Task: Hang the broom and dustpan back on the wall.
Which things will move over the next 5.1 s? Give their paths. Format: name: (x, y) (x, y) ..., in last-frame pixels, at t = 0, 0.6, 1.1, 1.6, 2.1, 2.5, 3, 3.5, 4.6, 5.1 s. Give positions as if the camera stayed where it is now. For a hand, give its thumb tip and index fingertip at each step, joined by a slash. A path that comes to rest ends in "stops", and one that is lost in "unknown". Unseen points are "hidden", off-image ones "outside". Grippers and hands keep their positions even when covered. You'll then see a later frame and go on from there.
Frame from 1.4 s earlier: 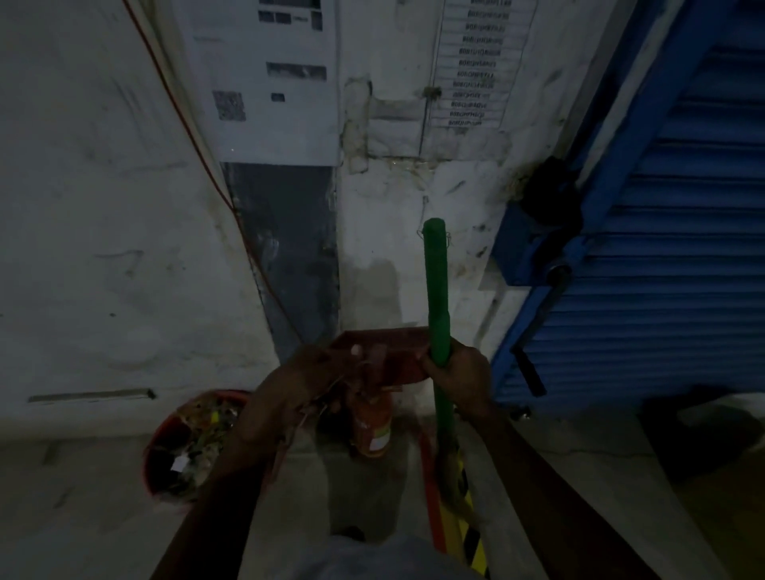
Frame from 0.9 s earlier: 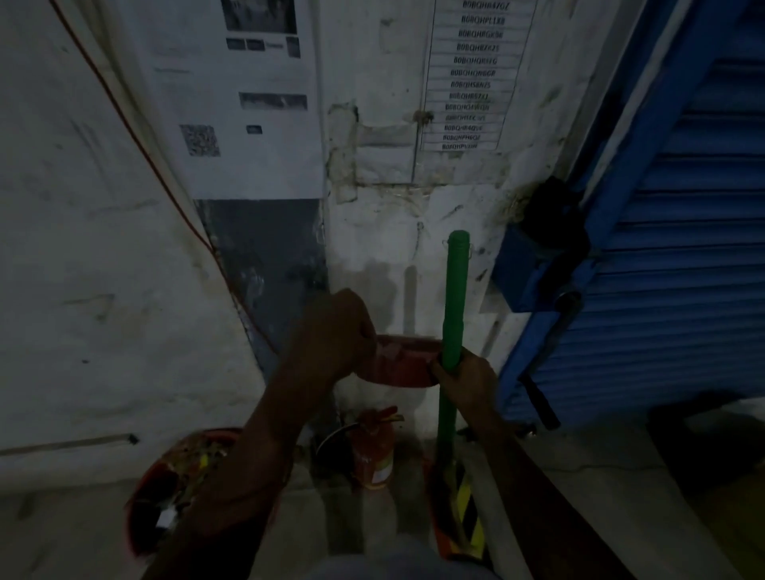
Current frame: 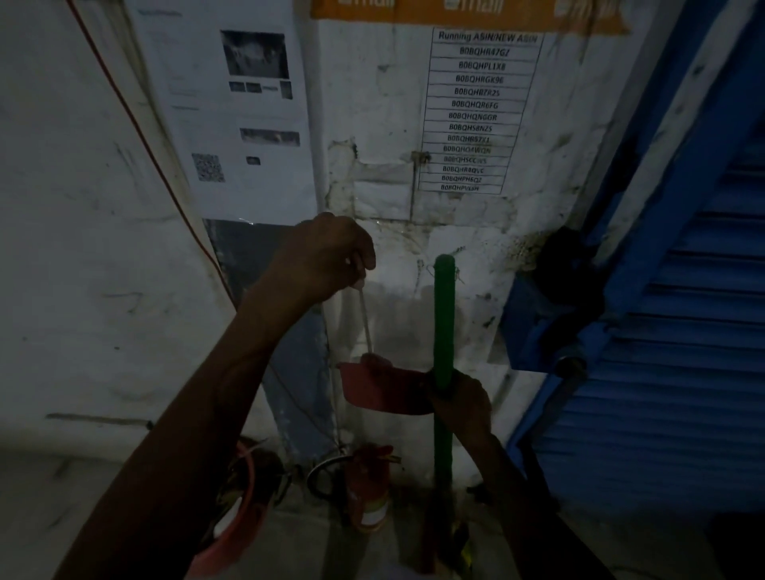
green-handled broom: (443, 413) (415, 320) (393, 298) (411, 242) (496, 176) (571, 58) outside outside outside outside
red plastic dustpan: (385, 387) (335, 430) (340, 419) (349, 376) (409, 295) (446, 198) (429, 41) outside outside outside
left hand: (355, 273)/(368, 264) (372, 280)/(379, 264) (352, 259)/(354, 229) (376, 216)/(378, 212) (423, 53)/(424, 69) outside outside outside outside outside
right hand: (421, 381)/(432, 383) (385, 309)/(388, 299) (367, 273)/(370, 266) (389, 190)/(395, 181) (495, 58)/(504, 52) outside outside outside outside outside

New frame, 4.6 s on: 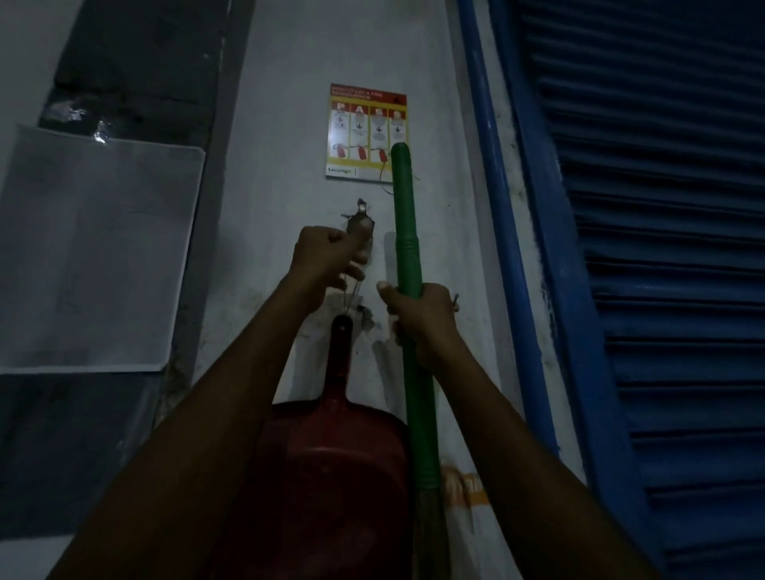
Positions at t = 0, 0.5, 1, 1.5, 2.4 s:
green-handled broom: (418, 389) (429, 458) (419, 460) (363, 489) (363, 462)
red plastic dustpan: (329, 472) (328, 493) stops
left hand: (369, 220)/(364, 251) (404, 246)/(396, 273) (419, 272)/(406, 277) (389, 300)/(381, 305) (359, 257)/(356, 266)
right hand: (380, 284)/(394, 299) (385, 391)/(401, 414) (458, 291)/(406, 327) (384, 269)/(381, 279) (366, 239)/(376, 220)

